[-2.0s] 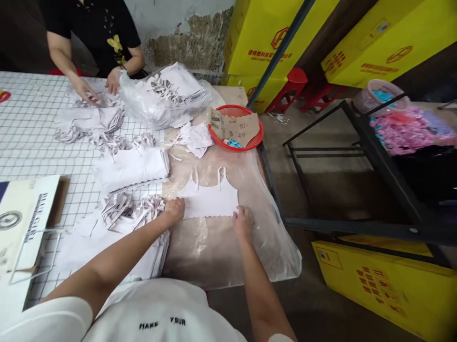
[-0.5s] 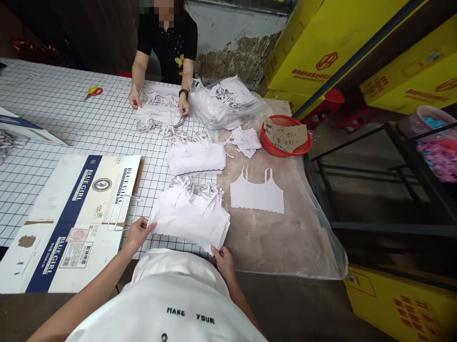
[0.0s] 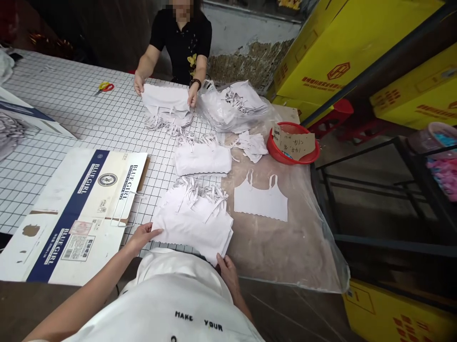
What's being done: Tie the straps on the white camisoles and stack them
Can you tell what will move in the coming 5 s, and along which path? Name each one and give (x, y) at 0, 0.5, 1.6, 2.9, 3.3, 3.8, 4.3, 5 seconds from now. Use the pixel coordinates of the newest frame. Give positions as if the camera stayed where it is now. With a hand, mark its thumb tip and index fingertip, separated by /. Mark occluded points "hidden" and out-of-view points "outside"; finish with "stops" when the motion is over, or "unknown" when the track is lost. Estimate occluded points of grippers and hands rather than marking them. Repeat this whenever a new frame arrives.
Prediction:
white camisole: (193, 228) (190, 222) (188, 223) (273, 176) (271, 184) (264, 203) stops
left hand: (164, 230)/(160, 231) (162, 231)/(156, 233) (163, 237)/(154, 238) (258, 153)/(256, 151) (254, 182)/(250, 181) (248, 206)/(243, 203) (246, 207)/(246, 207) (164, 217)/(156, 217)
right hand: (217, 254)/(216, 260) (218, 254)/(223, 255) (215, 251)/(215, 256) (299, 183)/(303, 186) (293, 192)/(299, 198) (289, 212)/(290, 217) (291, 217)/(293, 219) (220, 249)/(225, 258)

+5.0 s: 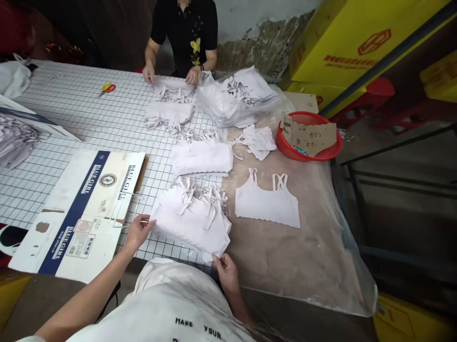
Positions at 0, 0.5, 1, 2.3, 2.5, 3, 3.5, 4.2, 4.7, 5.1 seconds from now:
white camisole: (189, 224) (186, 225) (180, 243) (273, 187) (277, 196) (269, 206) stops
white camisole: hidden hidden hidden (200, 220) (200, 220) (200, 220) (200, 220) (190, 222) (186, 221) (186, 223)
left hand: (156, 219)/(149, 218) (154, 229)/(149, 230) (146, 246)/(141, 250) (250, 183)/(250, 182) (250, 196)/(248, 195) (242, 214)/(242, 214) (242, 215)/(241, 204) (155, 215)/(149, 215) (151, 219)/(142, 223) (154, 226)/(148, 223)
right hand: (214, 255)/(220, 265) (208, 258)/(208, 256) (220, 270)/(218, 274) (298, 191)/(303, 199) (307, 203)/(312, 213) (299, 220)/(300, 227) (289, 224)/(291, 215) (216, 253)/(220, 258) (215, 253)/(216, 261) (210, 253)/(212, 256)

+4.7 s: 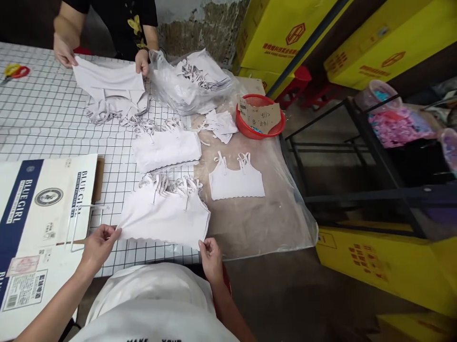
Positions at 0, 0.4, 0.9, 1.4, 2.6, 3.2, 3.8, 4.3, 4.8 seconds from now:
white camisole: (164, 219) (165, 220) (165, 228) (170, 236) (242, 172) (238, 186) stops
white camisole: hidden hidden hidden hidden (172, 218) (172, 218) (171, 219) (167, 220) (165, 226)
left hand: (123, 228)/(112, 235) (128, 234)/(120, 233) (128, 240)/(122, 244) (133, 229)/(131, 226) (225, 171)/(221, 172) unknown

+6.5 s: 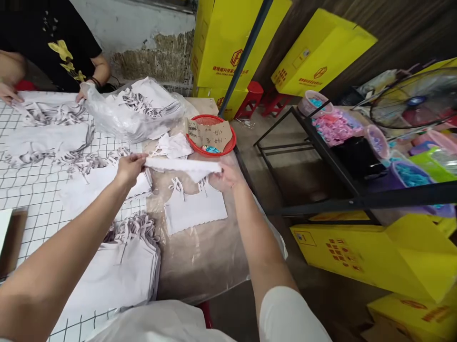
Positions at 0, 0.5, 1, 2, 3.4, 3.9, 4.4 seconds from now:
white camisole: (183, 168) (191, 180) (197, 208) stops
white camisole: (107, 277) (107, 277) (107, 277) (97, 275) hidden (118, 284) (118, 322)
right hand: (215, 162)/(215, 165) (214, 179)/(217, 183) unknown

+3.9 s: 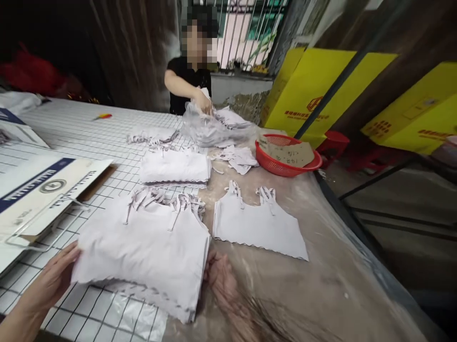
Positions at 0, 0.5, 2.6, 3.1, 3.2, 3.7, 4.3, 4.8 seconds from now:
white camisole: (141, 252) (135, 262) (253, 193) (251, 224) (251, 226) (264, 237) (255, 235) (255, 235)
white camisole: hidden hidden (133, 250) (133, 250) (133, 250) (133, 250) (134, 254) (116, 286)
right hand: (223, 255)/(205, 265) (186, 289)/(195, 294) (292, 192)/(290, 194) (297, 244)/(299, 245) (300, 247)/(301, 249) (308, 266)/(308, 273) (169, 296)/(189, 297) (174, 327)/(185, 307)

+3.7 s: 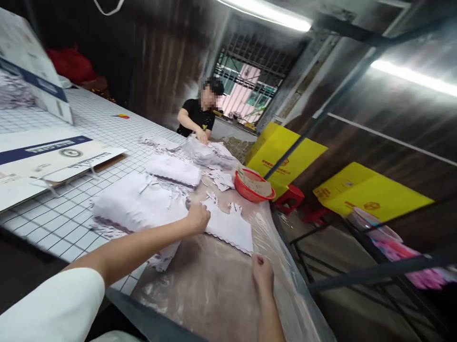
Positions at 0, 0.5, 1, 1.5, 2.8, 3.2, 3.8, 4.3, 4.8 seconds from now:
white camisole: (139, 206) (141, 210) (134, 218) (183, 289) (238, 186) (226, 213) (221, 222) stops
white camisole: hidden hidden hidden (142, 203) (142, 203) (142, 203) (142, 203) (142, 203) (153, 209)
left hand: (208, 222)/(209, 220) (100, 206)/(96, 203) (85, 218)/(81, 228) (154, 236)/(153, 232) (216, 176)/(215, 174) (204, 208)/(202, 204) (194, 221)/(196, 215) (201, 227)/(202, 222) (133, 188)/(126, 184)
right hand: (250, 251)/(249, 255) (162, 236)/(172, 245) (165, 247)/(170, 247) (243, 284)/(239, 284) (261, 198)/(259, 198) (248, 228)/(251, 232) (246, 239)/(248, 243) (240, 239)/(243, 232) (193, 229)/(191, 238)

